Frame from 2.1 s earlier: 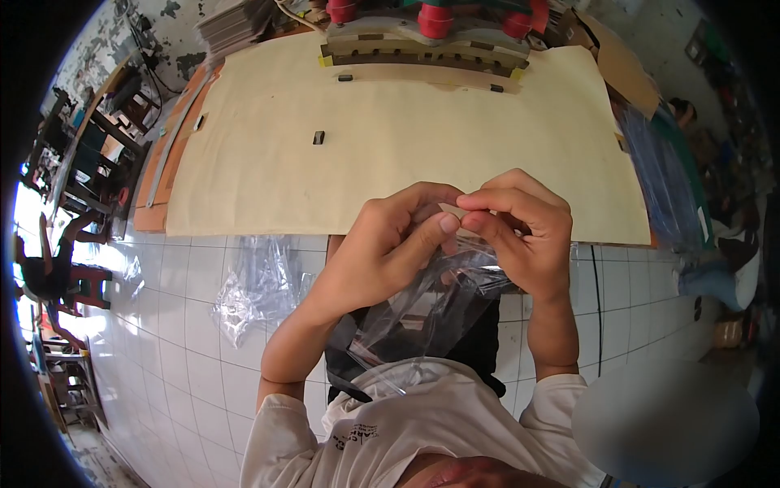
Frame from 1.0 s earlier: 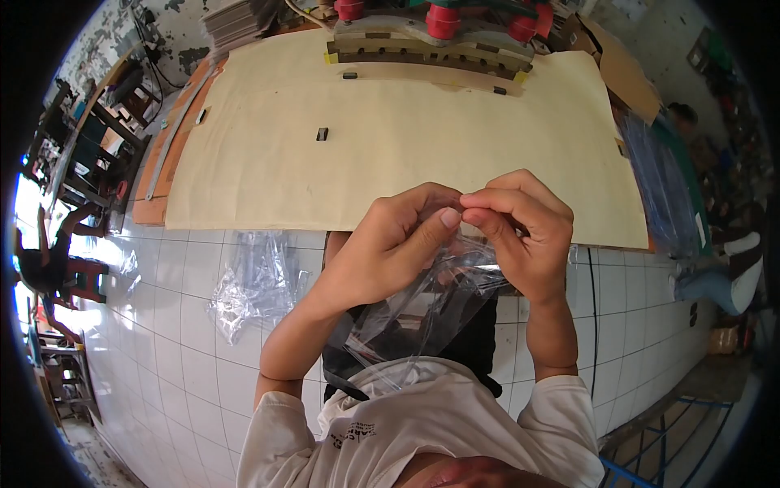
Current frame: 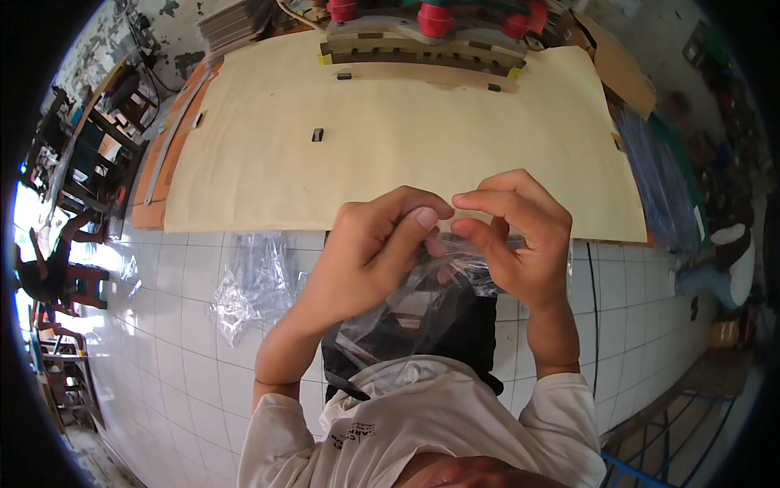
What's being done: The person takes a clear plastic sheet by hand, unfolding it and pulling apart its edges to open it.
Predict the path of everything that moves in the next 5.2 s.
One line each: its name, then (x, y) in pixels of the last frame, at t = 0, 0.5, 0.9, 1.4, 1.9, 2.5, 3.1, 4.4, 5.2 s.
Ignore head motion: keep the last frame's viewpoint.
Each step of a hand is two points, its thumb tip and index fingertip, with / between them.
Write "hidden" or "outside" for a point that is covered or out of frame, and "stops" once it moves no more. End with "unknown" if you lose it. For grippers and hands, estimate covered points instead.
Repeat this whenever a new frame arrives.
clear plastic sheet: (423, 290) (407, 279) (403, 285) (401, 292) (393, 294) (398, 291) (401, 291) (392, 289) (395, 285)
left hand: (428, 210)/(443, 213) (377, 201)/(390, 202) (357, 192)/(375, 194) (361, 201)/(379, 205) (353, 204)/(371, 207) (354, 207)/(371, 207) (363, 213)/(380, 213) (362, 203)/(374, 192) (367, 204)/(376, 188)
right hand: (461, 224)/(463, 202) (458, 212)/(462, 194) (443, 244)/(443, 199) (455, 240)/(460, 224) (448, 228)/(453, 226) (452, 227)/(451, 216) (464, 232)/(457, 219) (474, 229)/(462, 219) (478, 231)/(468, 221)

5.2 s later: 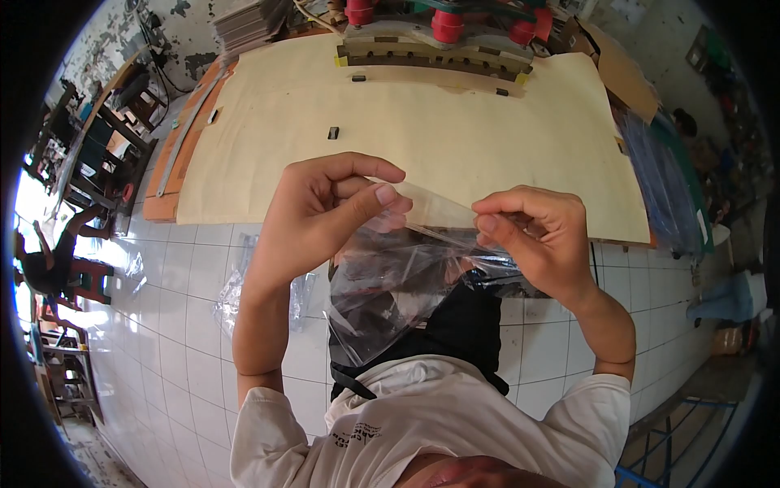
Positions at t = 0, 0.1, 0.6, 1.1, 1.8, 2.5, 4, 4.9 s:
clear plastic sheet: (411, 268) (411, 268) (412, 266) (421, 267) (449, 295) (529, 271) (526, 254) (527, 244)
left hand: (387, 190)/(394, 177) (387, 187)/(392, 179) (389, 184)/(396, 183) (395, 180)/(401, 185) (460, 233)/(457, 226) (426, 289)/(427, 263) (433, 293)/(444, 263) (425, 257)/(417, 237)
right hand: (489, 219)/(480, 210) (493, 219)/(482, 210) (496, 216)/(485, 207) (500, 217)/(491, 208) (513, 221)/(505, 221) (671, 163)/(655, 150) (674, 120)/(661, 104) (654, 98)/(640, 87)

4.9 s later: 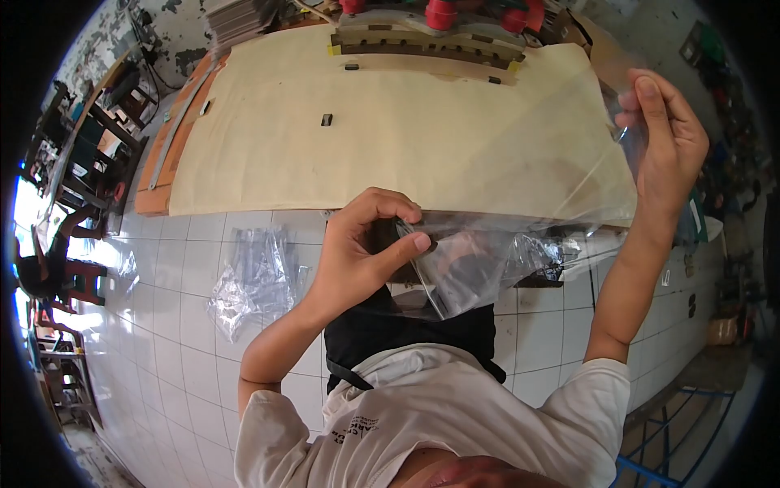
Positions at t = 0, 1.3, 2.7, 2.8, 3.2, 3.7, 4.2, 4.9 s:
clear plastic sheet: (524, 220) (545, 235) (512, 259) (511, 253) (501, 255) (501, 249) (495, 241) (496, 235)
left hand: (421, 237)/(413, 217) (424, 293)/(435, 279) (404, 343)/(406, 334) (402, 331)/(399, 320) (393, 332)/(392, 322) (384, 317)/(385, 303) (378, 275)/(376, 271) (374, 267)/(365, 244)
right hand: (644, 80)/(631, 70) (686, 105)/(674, 86) (661, 152)/(641, 148) (666, 157)/(647, 153) (660, 154)/(642, 149) (668, 154)/(649, 147) (644, 128)/(628, 117) (601, 134)/(590, 137)

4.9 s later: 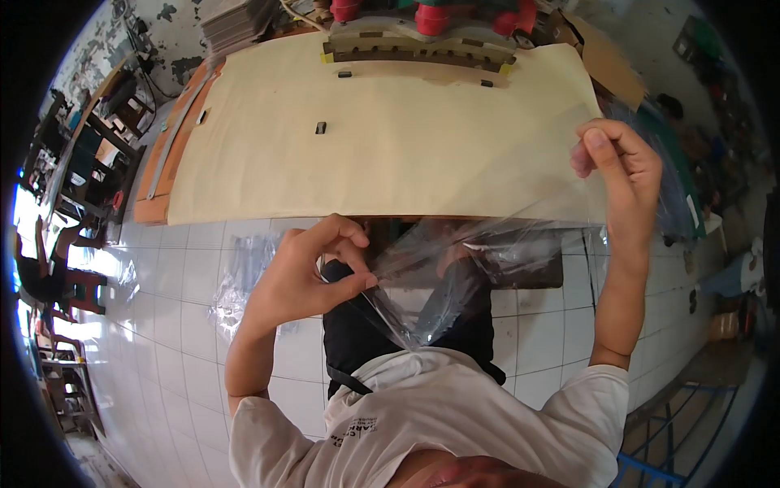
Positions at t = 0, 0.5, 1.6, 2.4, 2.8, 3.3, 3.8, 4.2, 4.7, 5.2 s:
clear plastic sheet: (487, 238) (493, 241) (570, 345) (599, 249) (526, 241) (518, 292) (448, 275) (439, 254) (454, 245) (459, 244)
left hand: (369, 273)/(360, 251) (476, 173)/(492, 118) (582, 255)/(595, 237) (537, 174)/(554, 170) (446, 195)/(440, 162) (469, 204)/(450, 140) (386, 185)/(401, 184) (378, 181)/(395, 187) (391, 167)/(412, 183) (391, 161)/(412, 181)
right hand: (591, 134)/(581, 137) (532, 174)/(526, 169) (504, 191)/(460, 196) (645, 189)/(643, 198) (544, 163)/(549, 167) (603, 239)/(605, 243) (526, 212)/(530, 218) (518, 195)/(527, 201) (526, 187)/(532, 192) (530, 188)/(535, 187)

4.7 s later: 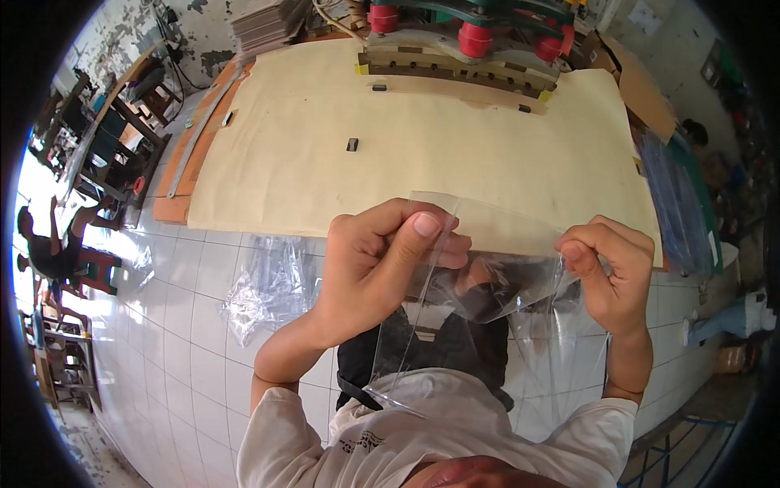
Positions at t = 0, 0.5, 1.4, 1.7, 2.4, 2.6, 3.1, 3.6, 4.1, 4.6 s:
clear plastic sheet: (487, 299) (493, 299) (430, 301) (426, 290) (412, 290) (415, 289) (408, 293) (403, 311) (420, 331) (430, 346)
left hand: (432, 216)/(450, 229) (433, 210)/(451, 226) (323, 178)/(346, 191) (261, 139)/(295, 153) (201, 117)/(243, 123) (197, 115)/(240, 119) (167, 114)/(209, 111) (167, 130)/(213, 123) (227, 165)/(269, 175) (296, 214)/(325, 241)
right hand: (565, 244)/(569, 246) (569, 244)/(574, 243) (548, 311)/(550, 282) (543, 307)/(545, 273) (519, 290)/(523, 258) (520, 287)/(535, 253) (530, 293)/(537, 286) (538, 292)/(539, 282) (564, 293)/(572, 290) (580, 316)/(590, 304)

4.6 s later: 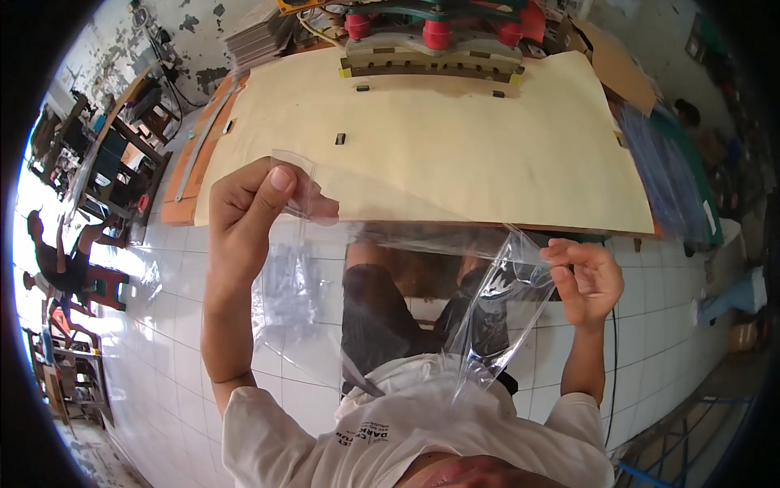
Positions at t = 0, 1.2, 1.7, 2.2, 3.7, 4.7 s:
clear plastic sheet: (402, 287) (416, 263) (450, 276) (448, 279) (543, 286) (558, 212)
left hand: (282, 168)/(308, 198) (284, 157)/(310, 177) (328, 169)/(353, 186) (363, 178)/(382, 183) (620, 311)/(647, 242) (473, 290)/(480, 197)
right hand: (558, 267)/(565, 253) (540, 233)/(527, 229) (584, 205)/(569, 215) (607, 272)/(582, 272) (635, 332)/(651, 311) (628, 76)/(637, 73)

